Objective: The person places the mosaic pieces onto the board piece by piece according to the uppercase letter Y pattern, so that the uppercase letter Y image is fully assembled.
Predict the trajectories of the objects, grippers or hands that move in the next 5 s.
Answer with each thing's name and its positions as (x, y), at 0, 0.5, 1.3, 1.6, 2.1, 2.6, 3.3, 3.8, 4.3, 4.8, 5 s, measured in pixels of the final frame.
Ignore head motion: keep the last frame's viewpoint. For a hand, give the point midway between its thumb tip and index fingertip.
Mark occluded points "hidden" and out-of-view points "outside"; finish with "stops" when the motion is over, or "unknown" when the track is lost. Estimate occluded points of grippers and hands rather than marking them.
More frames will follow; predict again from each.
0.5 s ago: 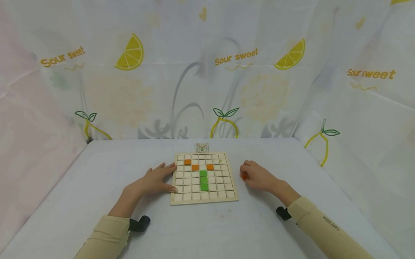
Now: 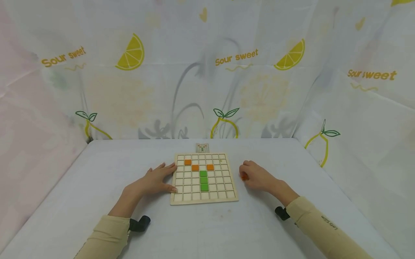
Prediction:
orange square mosaic tile: (244, 176) (243, 174) (238, 172) (237, 171) (235, 169) (232, 167) (226, 163) (223, 161) (220, 159) stops
right hand: (242, 180) (240, 179) (236, 176) (235, 175) (233, 172) (230, 171) (223, 167) (221, 165) (218, 164) stops

